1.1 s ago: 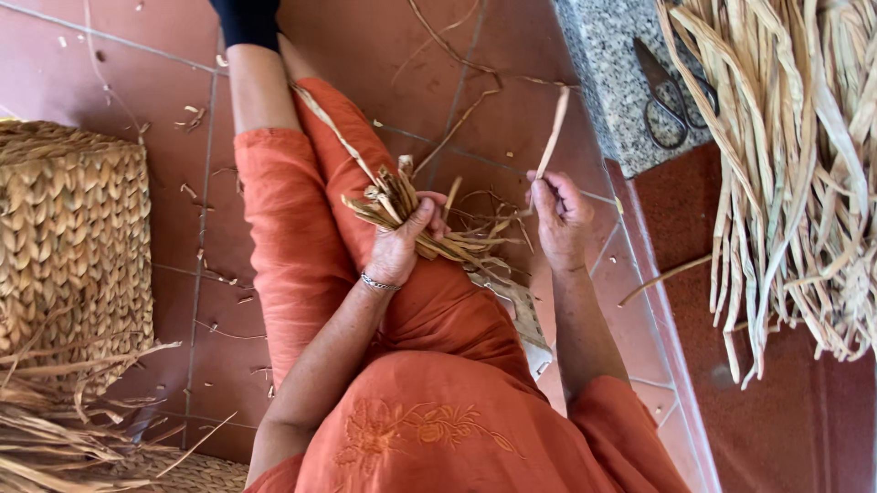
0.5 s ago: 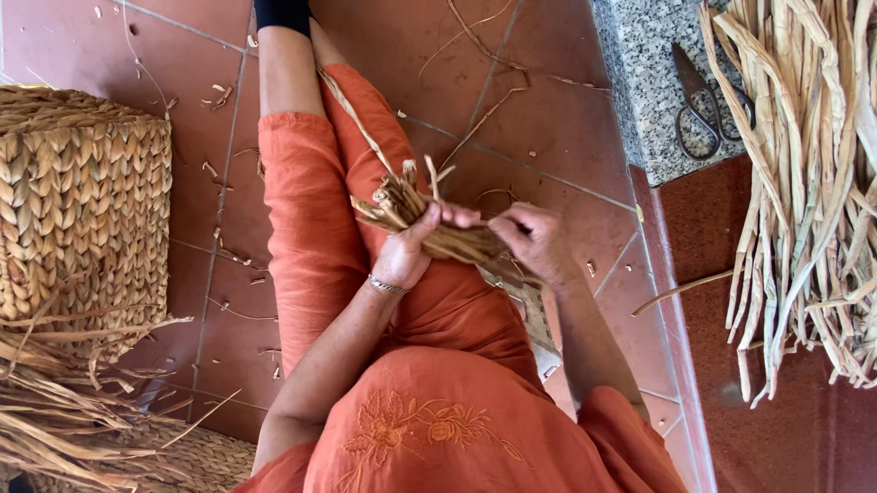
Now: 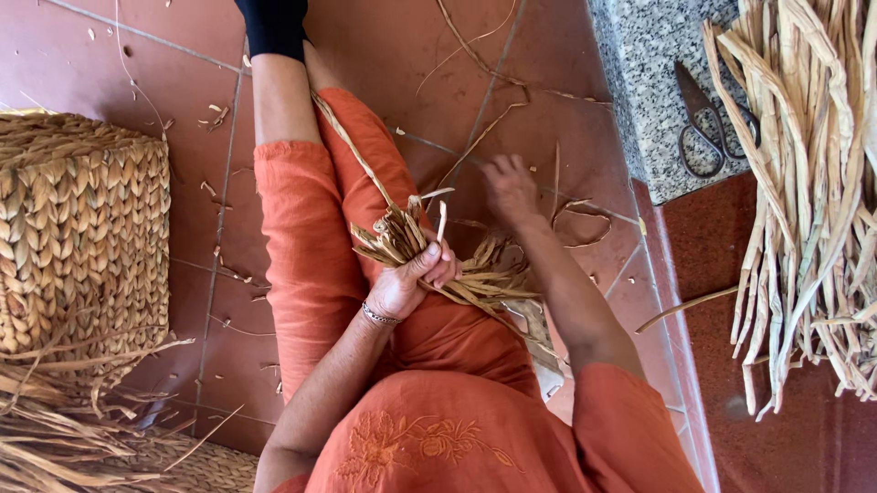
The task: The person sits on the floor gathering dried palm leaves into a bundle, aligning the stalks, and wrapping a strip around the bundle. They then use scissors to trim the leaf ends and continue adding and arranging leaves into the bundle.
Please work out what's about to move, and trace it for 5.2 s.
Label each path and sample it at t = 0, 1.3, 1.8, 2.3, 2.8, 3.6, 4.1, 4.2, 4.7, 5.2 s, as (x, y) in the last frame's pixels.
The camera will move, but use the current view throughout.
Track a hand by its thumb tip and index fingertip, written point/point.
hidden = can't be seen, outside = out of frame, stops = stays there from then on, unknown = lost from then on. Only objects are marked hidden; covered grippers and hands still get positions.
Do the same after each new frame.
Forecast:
bundle of dried palm leaves: (432, 260) (435, 235) (342, 237) (350, 226) (332, 234) (327, 231) (342, 198) (344, 197) (339, 162) (312, 176)
left hand: (433, 247)/(441, 256) (435, 207)/(449, 202) (308, 211)/(326, 213) (278, 208)/(305, 208) (214, 272)/(257, 266) (204, 300)/(227, 292) (292, 310)/(266, 297) (307, 298)/(217, 285) (360, 206)/(329, 157) (307, 205)/(318, 216)
right hand: (486, 176)/(476, 162) (485, 241)/(481, 227) (554, 238)/(554, 233) (417, 289)/(376, 252) (389, 182)/(369, 154) (301, 213)/(309, 213) (302, 199)/(296, 202) (301, 209)/(295, 207) (328, 207)/(327, 151) (636, 132)/(645, 126)

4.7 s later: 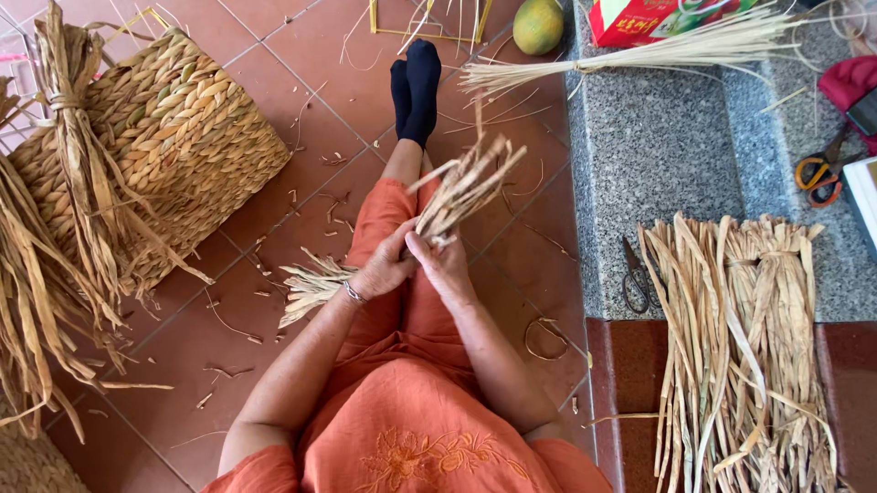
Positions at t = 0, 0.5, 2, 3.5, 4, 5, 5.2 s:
bundle of dried palm leaves: (432, 219) (406, 222) (342, 204) (359, 223) (359, 218) (364, 212) (343, 212)
dark metal scissors: (634, 277) (634, 277) (462, 269) (447, 262) (447, 263) (445, 267) (470, 257)
left hand: (423, 254)/(425, 215) (392, 237)/(392, 248) (367, 233)/(360, 224) (378, 256)/(377, 239) (374, 240)/(378, 239) (382, 233)/(386, 216) (362, 228)/(362, 232)
right hand: (415, 237)/(428, 211) (590, 304)/(595, 305) (459, 298)/(458, 252) (441, 303)/(447, 238) (445, 280)/(443, 249) (445, 279)/(439, 248) (475, 272)/(455, 244)

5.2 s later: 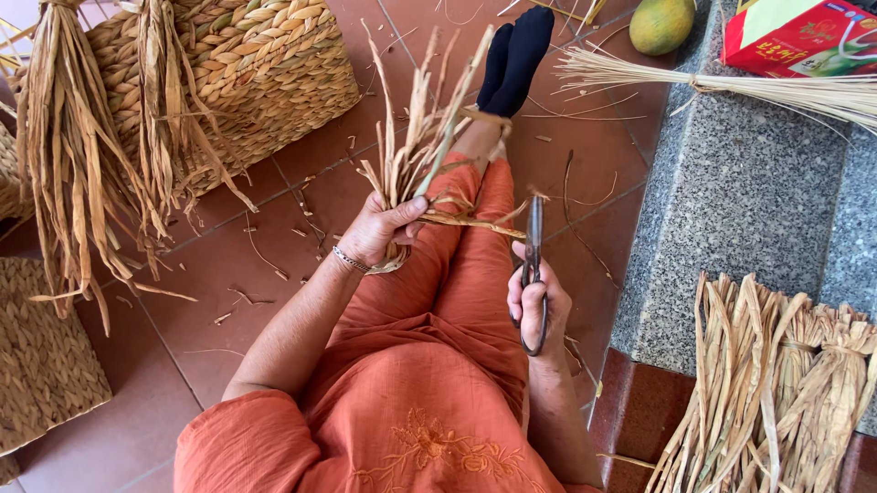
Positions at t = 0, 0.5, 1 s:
dark metal scissors: (532, 271) (493, 275) (481, 284)
right hand: (531, 288)/(514, 248) (502, 285)/(475, 256) (475, 303)/(472, 256)

